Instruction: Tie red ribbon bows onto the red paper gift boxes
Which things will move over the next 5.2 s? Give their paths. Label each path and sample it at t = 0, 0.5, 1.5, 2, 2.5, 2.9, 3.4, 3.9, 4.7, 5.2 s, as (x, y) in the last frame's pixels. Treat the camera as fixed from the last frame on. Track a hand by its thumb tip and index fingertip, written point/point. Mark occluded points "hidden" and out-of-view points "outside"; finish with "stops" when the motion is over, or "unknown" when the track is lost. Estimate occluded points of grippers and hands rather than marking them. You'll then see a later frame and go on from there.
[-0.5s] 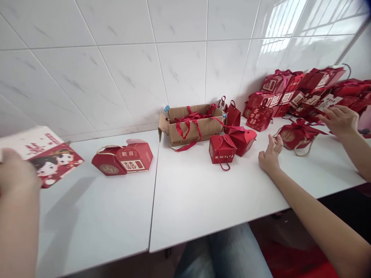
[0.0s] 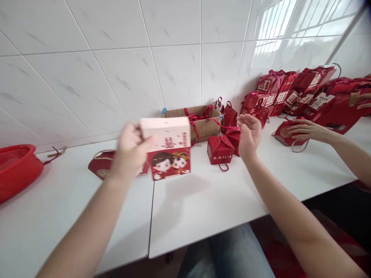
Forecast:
red and cream gift box with cartoon couple: (168, 148) (202, 162) (195, 168) stops
open cardboard box of red ribbons: (198, 124) (198, 124) (187, 127) (187, 124) (189, 125) (188, 125) (188, 127) (188, 127) (181, 118) (181, 118)
short red ribbon: hidden hidden hidden hidden hidden hidden hidden (199, 131) (181, 120) (183, 126)
left hand: (155, 137)/(146, 126) (192, 147)/(195, 133) (179, 132)/(176, 126) (179, 142)/(182, 137) (181, 151)/(180, 147) (181, 153)/(180, 149) (180, 152)/(180, 150) (179, 151)/(178, 150) (161, 117)/(165, 122) (192, 126)/(195, 121)
right hand: (244, 127)/(246, 116) (206, 147)/(217, 129) (198, 153)/(202, 156) (199, 154)/(201, 157) (225, 143)/(211, 144) (189, 115)/(189, 119) (189, 124)/(187, 122) (194, 117)/(193, 117) (202, 113)/(203, 116) (195, 118)/(198, 121)

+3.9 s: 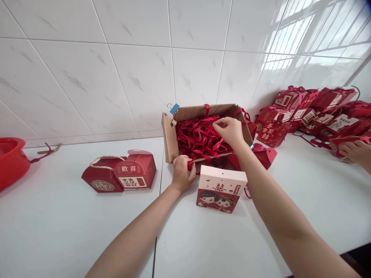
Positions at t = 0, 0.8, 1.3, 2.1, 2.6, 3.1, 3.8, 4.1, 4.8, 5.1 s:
short red ribbon: (219, 143) (220, 132) (238, 146) (236, 152) (234, 127) (238, 130) (238, 150) (241, 154) (269, 179) (276, 183)
left hand: (192, 164)/(192, 162) (197, 127)/(200, 133) (249, 146)/(262, 142) (231, 129)/(230, 127) (231, 125)/(225, 126) (240, 125)/(237, 125) (236, 132)/(231, 135) (239, 136)/(235, 140) (267, 148)/(255, 154) (271, 155)/(260, 165)
right hand: (215, 125)/(213, 126) (249, 126)/(252, 131) (258, 136)/(263, 141) (247, 133)/(240, 127) (239, 131)/(227, 127) (248, 124)/(230, 118) (245, 139)/(231, 120) (255, 148)/(242, 136) (267, 159)/(259, 152) (269, 167)/(265, 161)

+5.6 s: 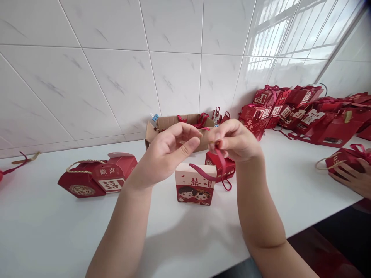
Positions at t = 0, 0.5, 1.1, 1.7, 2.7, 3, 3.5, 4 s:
red and cream gift box with cartoon couple: (195, 185) (194, 182) (196, 183) (196, 184) (197, 180) (196, 183) (196, 185) (194, 177)
short red ribbon: (220, 167) (208, 185) (200, 178) (199, 177) (201, 175) (200, 177) (199, 178) (193, 184)
left hand: (203, 142)/(201, 140) (192, 171)/(190, 165) (199, 169)/(196, 164) (198, 168)/(192, 170) (195, 165)/(187, 167) (197, 167)/(188, 170) (197, 174)/(193, 178) (197, 180)/(198, 175)
right hand: (218, 147)/(217, 144) (216, 177)/(215, 174) (201, 176)/(201, 174) (200, 175)/(199, 174) (204, 167)/(204, 167) (201, 168)/(199, 169) (199, 171)/(204, 165) (204, 176)/(209, 179)

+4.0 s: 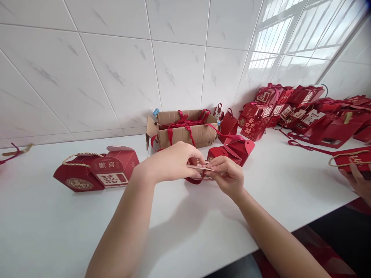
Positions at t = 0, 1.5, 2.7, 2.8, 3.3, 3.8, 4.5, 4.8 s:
short red ribbon: (197, 180) (201, 162) (201, 165) (201, 165) (199, 172) (195, 171) stops
left hand: (202, 175)/(202, 171) (206, 148)/(215, 148) (197, 164)/(209, 168) (197, 166)/(209, 169) (193, 167)/(203, 167) (188, 168)/(200, 168) (187, 166)/(199, 167) (189, 169)/(203, 168)
right hand: (208, 171)/(214, 175) (203, 178)/(206, 181) (207, 171)/(209, 175) (207, 171)/(209, 175) (205, 171)/(205, 175) (201, 172)/(201, 169) (201, 170)/(202, 169) (203, 171)/(204, 174)

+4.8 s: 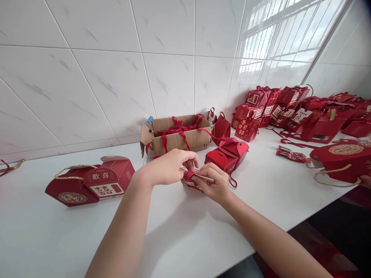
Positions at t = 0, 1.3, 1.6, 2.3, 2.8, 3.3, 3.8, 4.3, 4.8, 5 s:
red and cream gift box with cartoon couple: (194, 180) (194, 174) (196, 170) (200, 187) (196, 187) (196, 187) (196, 187) (195, 187) (192, 189) (192, 189)
short red ribbon: (188, 175) (189, 182) (186, 193) (198, 163) (195, 164) (194, 164) (194, 163) (194, 163) (191, 166) (190, 167)
left hand: (182, 175)/(196, 173) (191, 198)/(191, 176) (184, 206)/(188, 182) (198, 170)/(196, 173) (197, 173)/(191, 175) (196, 171)/(193, 175) (196, 171)/(195, 174) (195, 171)/(193, 176) (194, 174)/(192, 177) (194, 174)/(190, 176)
right hand: (196, 176)/(198, 179) (196, 182)/(196, 185) (196, 186)/(193, 194) (198, 173)/(201, 177) (198, 173)/(201, 177) (197, 174)/(205, 176) (198, 172)/(203, 177) (197, 172)/(202, 176) (196, 174)/(201, 175) (195, 182)/(201, 176)

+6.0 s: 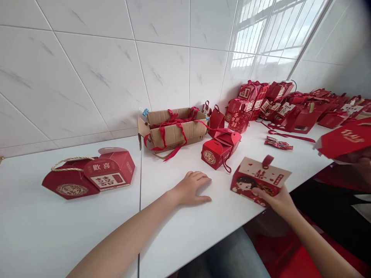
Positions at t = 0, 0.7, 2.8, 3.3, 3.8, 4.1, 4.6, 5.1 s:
red and cream gift box with cartoon couple: (259, 181) (258, 141) (249, 129) stops
short red ribbon: (267, 161) (264, 126) (251, 115) stops
plain red flat-topped gift box: hidden hidden (43, 178) (125, 166) (182, 158) (181, 157) (193, 165) (196, 166)
left hand: (211, 202)/(213, 183) (211, 201)/(213, 184) (57, 159)/(18, 162) unknown
right hand: (254, 187)/(261, 178) (253, 146)/(267, 142) unknown

